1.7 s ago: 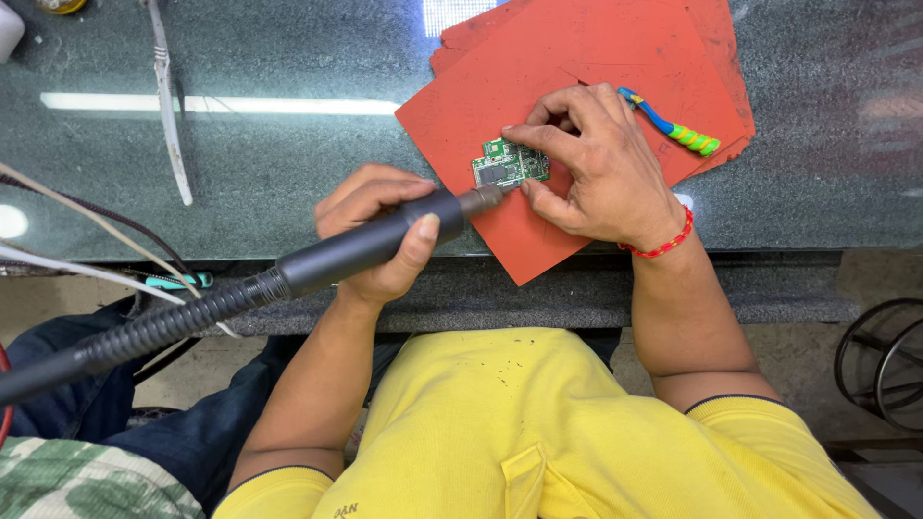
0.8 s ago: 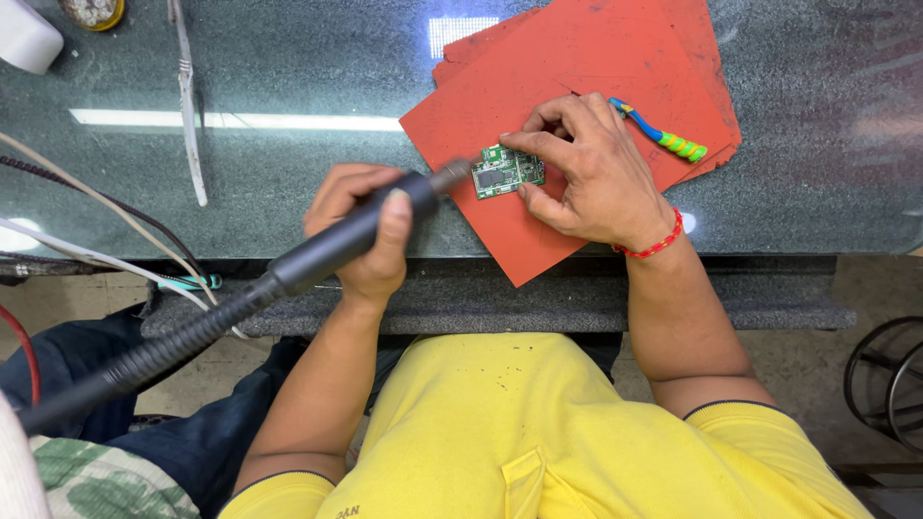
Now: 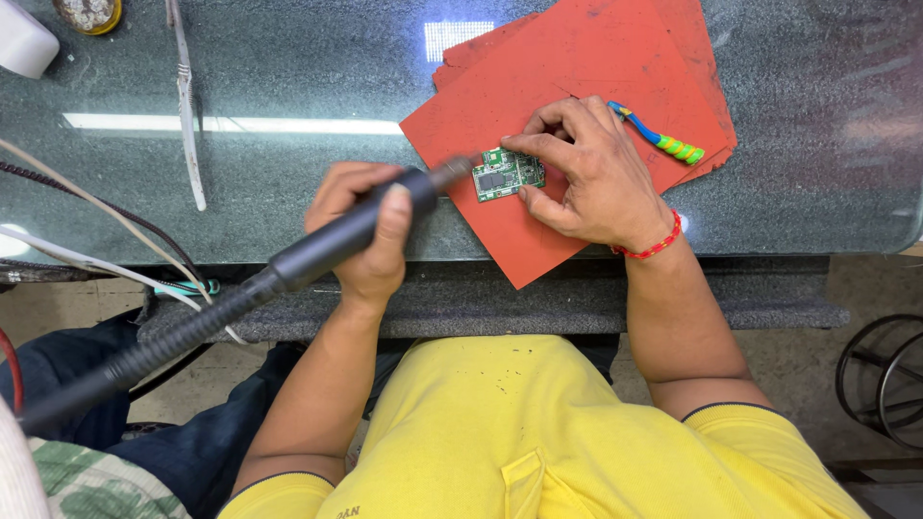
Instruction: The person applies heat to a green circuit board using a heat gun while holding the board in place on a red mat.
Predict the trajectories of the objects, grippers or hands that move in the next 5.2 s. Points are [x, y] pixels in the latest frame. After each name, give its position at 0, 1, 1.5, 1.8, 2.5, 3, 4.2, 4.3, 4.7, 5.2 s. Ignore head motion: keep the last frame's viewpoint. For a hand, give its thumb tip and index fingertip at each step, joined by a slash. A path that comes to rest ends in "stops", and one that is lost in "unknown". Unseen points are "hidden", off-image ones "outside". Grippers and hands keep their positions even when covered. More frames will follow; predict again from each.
dark grey heat gun: [361, 228] [373, 239] [392, 244] [390, 244] [397, 235] [391, 234] [385, 246] [379, 231] [392, 251] [391, 250]
left hand: [408, 192]/[397, 172] [423, 225]/[421, 197] [446, 235]/[438, 205] [443, 225]/[437, 193] [457, 230]/[438, 180] [445, 213]/[417, 175] [439, 226]/[420, 191] [428, 206]/[404, 175] [447, 238]/[428, 202] [444, 235]/[425, 197]
right hand: [528, 194]/[508, 146] [536, 191]/[517, 145] [534, 192]/[517, 148] [536, 192]/[518, 149] [529, 192]/[517, 144] [524, 190]/[518, 128] [527, 190]/[516, 135] stops

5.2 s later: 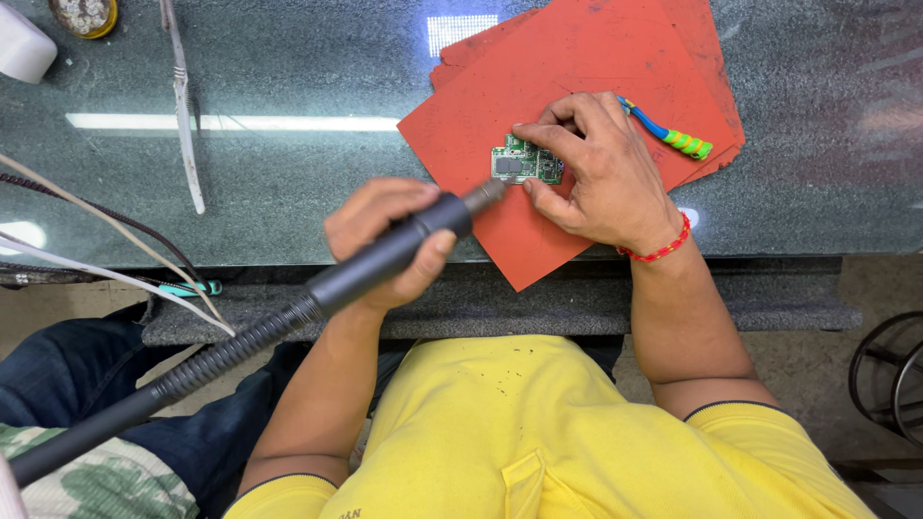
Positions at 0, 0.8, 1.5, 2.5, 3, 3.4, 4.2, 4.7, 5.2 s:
dark grey heat gun: [395, 249] [399, 247] [384, 232] [379, 233] [369, 244] [383, 255] [359, 244] [339, 258] [369, 252]
green circuit board: [526, 161] [523, 163] [524, 164] [524, 164] [523, 171] [512, 168] [503, 160] stops
left hand: [449, 235]/[429, 196] [460, 234]/[440, 193] [439, 216]/[422, 182] [434, 210]/[418, 176] [414, 222]/[412, 196] [422, 236]/[424, 207] [400, 209]/[396, 188] [389, 227]/[385, 199] [424, 227]/[416, 196]
right hand: [532, 185]/[519, 131] [532, 188]/[519, 132] [533, 187]/[519, 133] [534, 189]/[519, 134] [542, 189]/[513, 143] [516, 187]/[481, 146] [518, 171]/[480, 136] stops

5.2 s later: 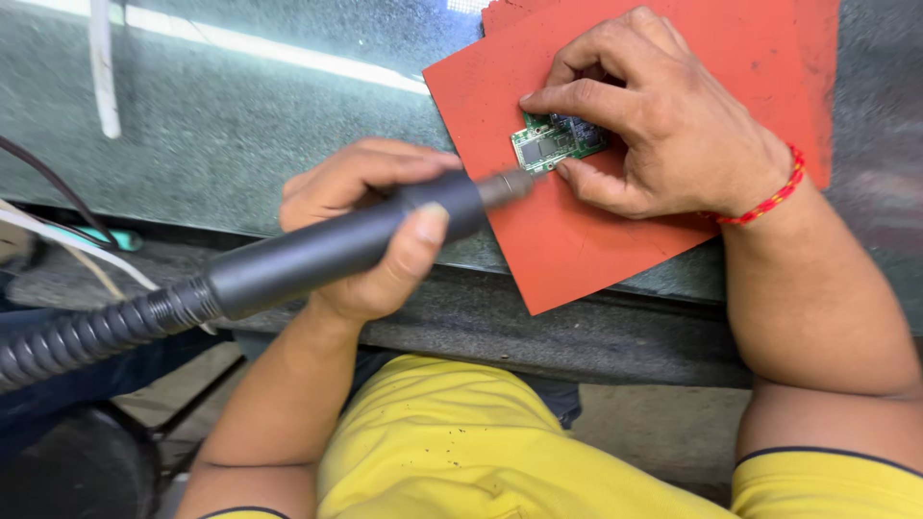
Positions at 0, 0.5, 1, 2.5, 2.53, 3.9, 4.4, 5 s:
dark grey heat gun: [353, 241] [375, 247] [368, 237] [321, 269] [325, 271] [327, 249] [287, 248] [300, 256]
green circuit board: [557, 141] [594, 138] [569, 150] [540, 150] stops
left hand: [444, 218]/[434, 170] [436, 222]/[429, 177] [439, 207]/[429, 168] [392, 232]/[391, 204] [397, 235]/[396, 207] [394, 208]/[388, 160] [371, 204]/[369, 164] [373, 217]/[369, 166]
right hand: [567, 168]/[535, 110] [595, 174]/[571, 105] [578, 179]/[553, 120] [549, 178]/[521, 123] [550, 178]/[522, 124] [560, 170]/[522, 113] stops

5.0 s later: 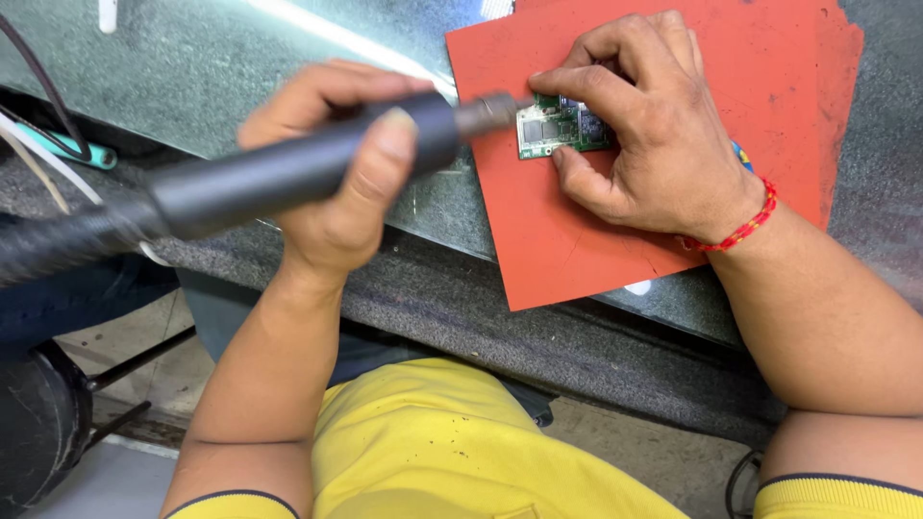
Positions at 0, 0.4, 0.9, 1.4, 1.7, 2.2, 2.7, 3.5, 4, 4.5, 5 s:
dark grey heat gun: [317, 164] [344, 188] [349, 200] [351, 199] [342, 198] [346, 195] [340, 178] [353, 183] [342, 175] [331, 170] [319, 165]
left hand: [399, 135]/[400, 96] [436, 167]/[427, 114] [438, 181]/[434, 127] [438, 174]/[426, 115] [428, 176]/[429, 124] [436, 179]/[429, 123] [418, 145]/[410, 100] [434, 157]/[420, 110] [419, 150]/[415, 108] [415, 142]/[405, 106] [406, 138]/[398, 100]
right hand: [567, 151]/[550, 93] [568, 160]/[540, 94] [573, 169]/[546, 103] [568, 162]/[540, 97] [567, 164]/[542, 100] [564, 156]/[553, 89] stops

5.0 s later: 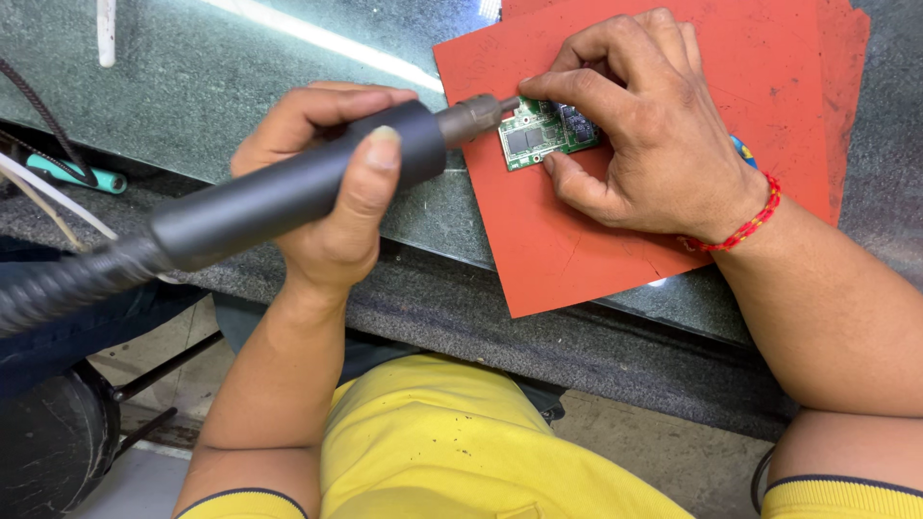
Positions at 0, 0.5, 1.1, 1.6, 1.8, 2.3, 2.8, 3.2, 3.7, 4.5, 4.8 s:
dark grey heat gun: [310, 183] [303, 190] [332, 198] [323, 184] [307, 192] [294, 188] [316, 206] [330, 192] [323, 173] stops
green circuit board: [548, 131] [547, 129] [550, 131] [546, 131] [550, 127] [551, 119] [554, 118] [552, 119] [559, 130] stops
left hand: [393, 153]/[387, 113] [393, 167]/[389, 116] [413, 176]/[407, 118] [405, 153]/[393, 104] [404, 159]/[393, 110] [386, 154]/[384, 113] [402, 173]/[399, 130] [397, 159]/[390, 119] [397, 138]/[401, 122] [399, 148]/[414, 128] [410, 158]/[408, 123]
right hand: [561, 158]/[533, 95] [557, 153]/[534, 95] [559, 157]/[532, 91] [561, 157]/[536, 92] [559, 152]/[538, 90] [562, 148]/[546, 86] [559, 148]/[550, 84] [553, 147]/[545, 86] [566, 163]/[553, 95] [574, 159]/[566, 96] [574, 156]/[557, 93]

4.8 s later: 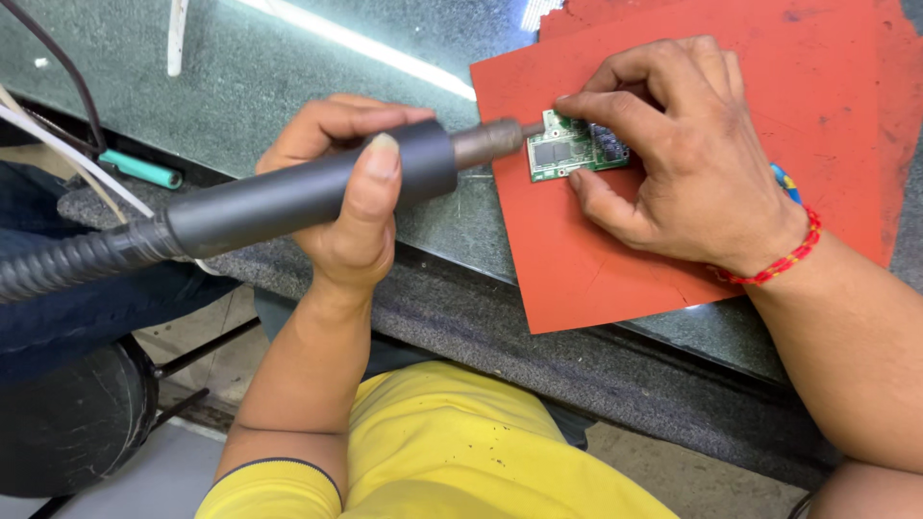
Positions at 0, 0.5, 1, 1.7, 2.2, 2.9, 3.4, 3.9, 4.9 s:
dark grey heat gun: [326, 187] [310, 191] [336, 186] [335, 233] [347, 228] [327, 208] [331, 194] [335, 199] [345, 202]
left hand: [407, 174]/[412, 138] [397, 164]/[395, 131] [402, 160]/[405, 132] [433, 214]/[425, 173] [438, 207]/[429, 159] [396, 155]/[387, 120] [393, 158]/[391, 121] [401, 154]/[400, 122] [407, 161]/[396, 124]
right hand: [584, 174]/[567, 111] [581, 167]/[567, 105] [670, 352]/[660, 309] [584, 212]/[598, 147] [579, 184]/[569, 112] [573, 179]/[560, 102] [582, 181]/[568, 106] [582, 182]/[568, 108] [568, 186]/[565, 109]

